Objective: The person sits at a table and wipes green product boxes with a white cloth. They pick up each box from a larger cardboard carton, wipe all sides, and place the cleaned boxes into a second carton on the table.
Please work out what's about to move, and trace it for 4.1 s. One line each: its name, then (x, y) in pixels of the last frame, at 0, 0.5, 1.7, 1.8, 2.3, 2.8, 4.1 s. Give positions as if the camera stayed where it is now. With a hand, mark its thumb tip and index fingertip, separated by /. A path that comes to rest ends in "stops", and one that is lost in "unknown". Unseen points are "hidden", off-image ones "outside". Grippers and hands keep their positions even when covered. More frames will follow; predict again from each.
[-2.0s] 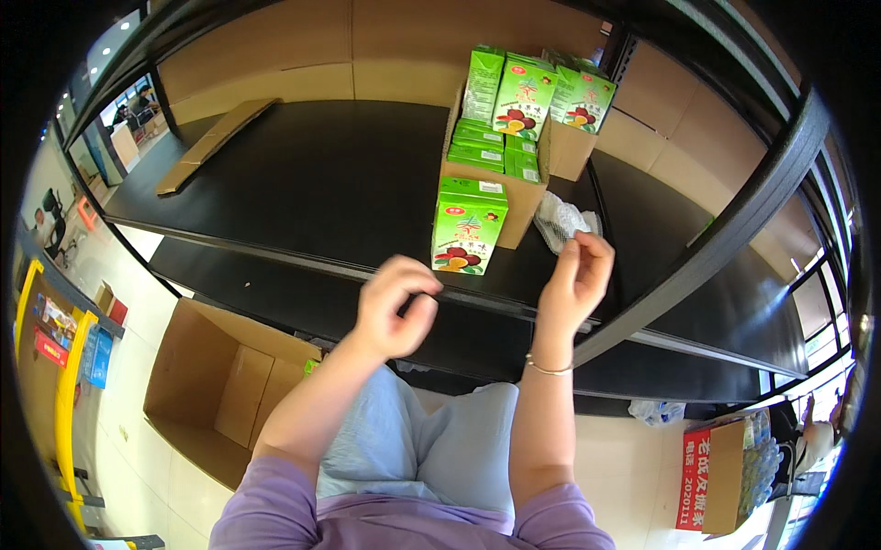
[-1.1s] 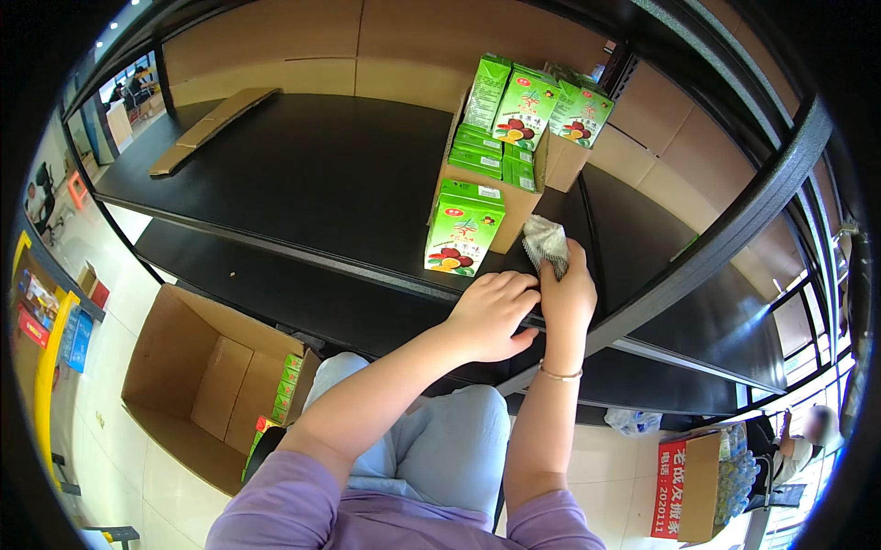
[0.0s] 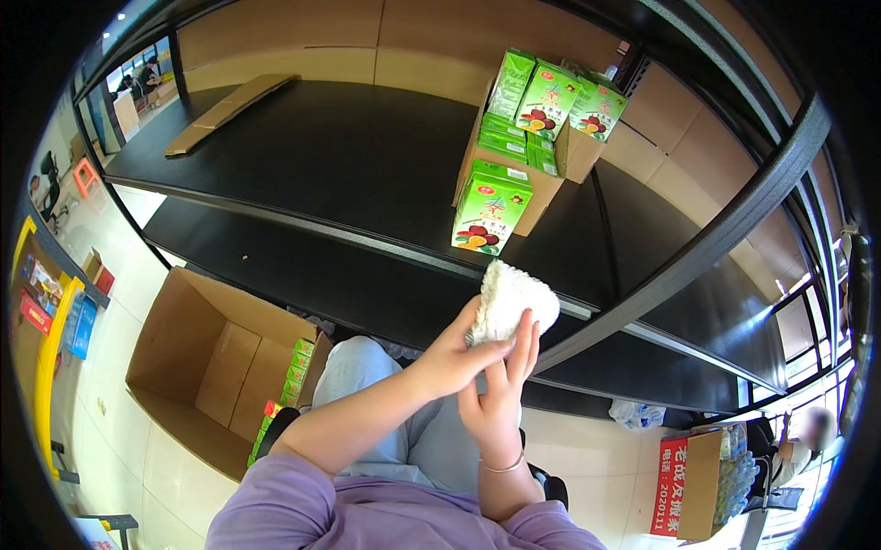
white cloth with checkered trim: (512, 302) (475, 366) (477, 389) (483, 380) (482, 385) (463, 362) (521, 242)
left hand: (503, 348)/(505, 292) (461, 342)/(480, 333) (453, 370)/(462, 362) (458, 367)/(468, 358) (462, 359)/(478, 346) (451, 343)/(450, 313) (480, 225)/(464, 202)
right hand: (471, 368)/(483, 335) (549, 339)/(526, 315) (507, 394)/(518, 378) (513, 384)/(522, 360) (518, 363)/(529, 335) (484, 368)/(468, 354) (543, 268)/(519, 226)

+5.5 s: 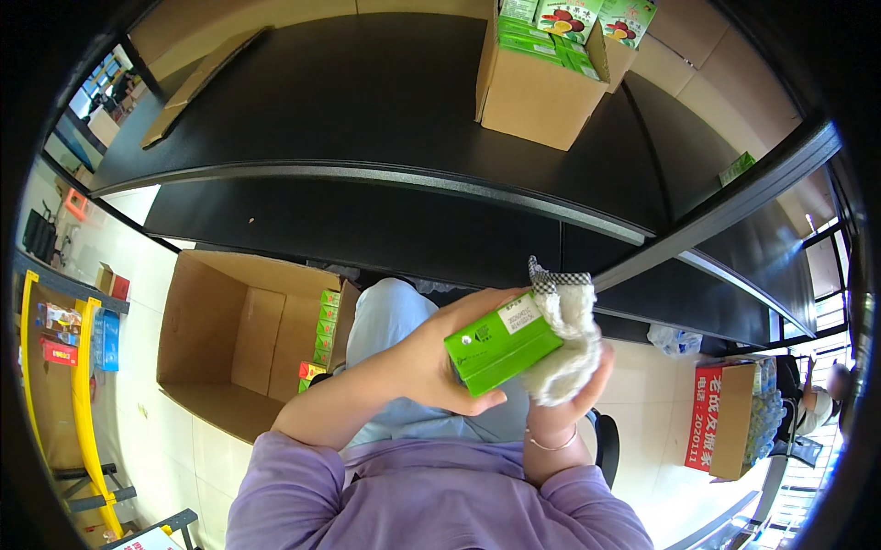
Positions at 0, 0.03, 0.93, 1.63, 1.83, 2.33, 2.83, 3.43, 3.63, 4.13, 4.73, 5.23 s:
white cloth with checkered trim: (570, 337) (575, 335) (470, 359) (517, 331) (492, 334) (447, 382) (502, 317) (518, 327) (493, 349) (427, 406) (459, 397) (488, 365)
green juice box: (501, 342) (501, 342) (510, 302) (472, 333) (459, 333) (446, 298) (457, 330) (455, 336) (438, 343) (418, 307) (456, 307) (470, 311)
left hand: (495, 400)/(524, 296) (493, 397)/(524, 296) (488, 374)/(505, 287) (487, 394)/(509, 298) (439, 307)/(511, 299) (350, 237)/(474, 237) (404, 259)/(495, 271) (431, 255)/(484, 269) (433, 291)/(478, 280) (347, 217)/(440, 248) (387, 238)/(452, 242) (455, 289)/(477, 261)
right hand: (542, 363)/(577, 334) (556, 361)/(586, 331) (467, 403)/(455, 381) (498, 352)/(521, 344) (486, 361)/(477, 357) (439, 413)/(432, 410) (514, 329)/(503, 326) (501, 332)/(529, 313) (467, 360)/(500, 355) (437, 427)/(430, 428) (473, 401)/(467, 404) (484, 369)/(497, 365)

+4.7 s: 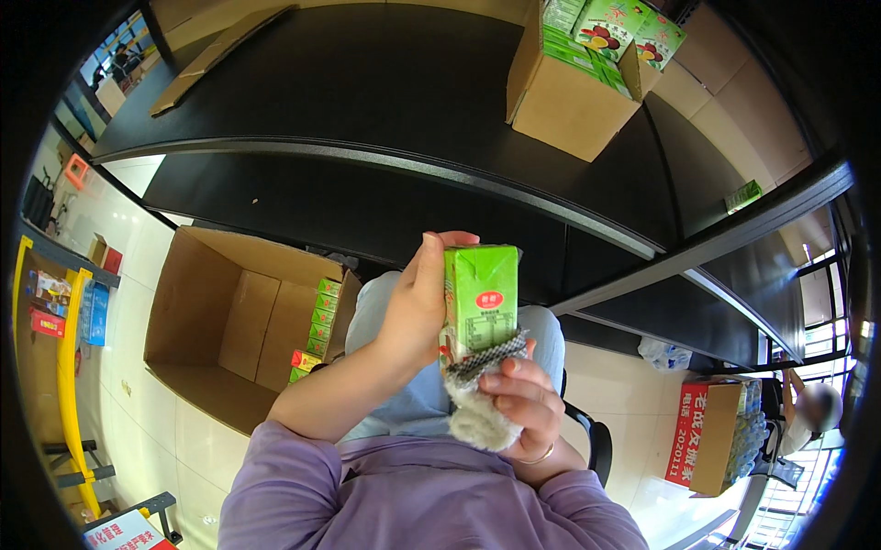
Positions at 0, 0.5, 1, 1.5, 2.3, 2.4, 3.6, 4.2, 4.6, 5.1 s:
white cloth with checkered trim: (478, 395) (508, 365) (518, 319) (463, 374) (562, 326) (567, 320) (474, 385) (483, 391) (521, 375) (538, 356)
green juice box: (480, 305) (496, 310) (480, 336) (464, 293) (497, 324) (497, 324) (468, 296) (463, 294) (472, 319) (487, 335)
left hand: (416, 229)/(476, 240) (486, 287)/(500, 261) (482, 271)/(512, 271) (396, 210)/(481, 233) (462, 244)/(512, 266) (467, 242)/(511, 260) (422, 224)/(486, 249) (412, 216)/(479, 242) (427, 233)/(503, 256) (458, 260)/(525, 261)
right hand: (490, 400)/(487, 402) (503, 368)/(519, 365) (527, 326)/(520, 303) (468, 403)/(453, 397) (567, 335)/(579, 305) (577, 330)/(593, 296) (439, 397)/(417, 407) (478, 392)/(480, 392) (533, 368)/(511, 335) (516, 359)/(496, 300)

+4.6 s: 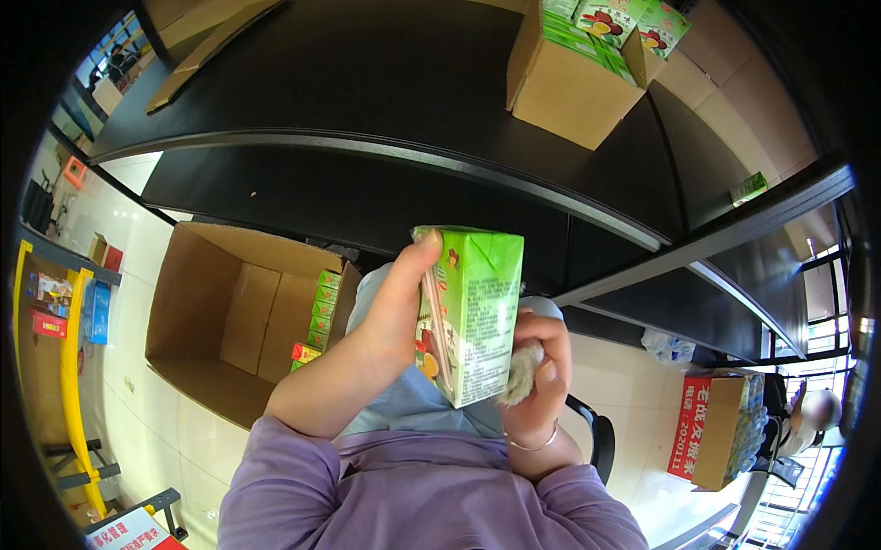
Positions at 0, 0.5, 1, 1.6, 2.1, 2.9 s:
white cloth with checkered trim: (522, 371) (539, 351) (555, 332) (545, 329) (529, 338) (529, 343)
green juice box: (471, 313) (487, 330) (516, 315) (510, 306) stops
left hand: (423, 225)/(503, 247) (455, 252)/(526, 253) (500, 291)/(505, 233) (506, 325)/(495, 230) (500, 323)/(496, 233) (502, 326)/(503, 234)
right hand: (534, 364)/(511, 329) (516, 356)/(497, 293) (532, 338)/(536, 272) (526, 332)/(529, 276) (512, 332)/(519, 269) (522, 340)/(524, 270)

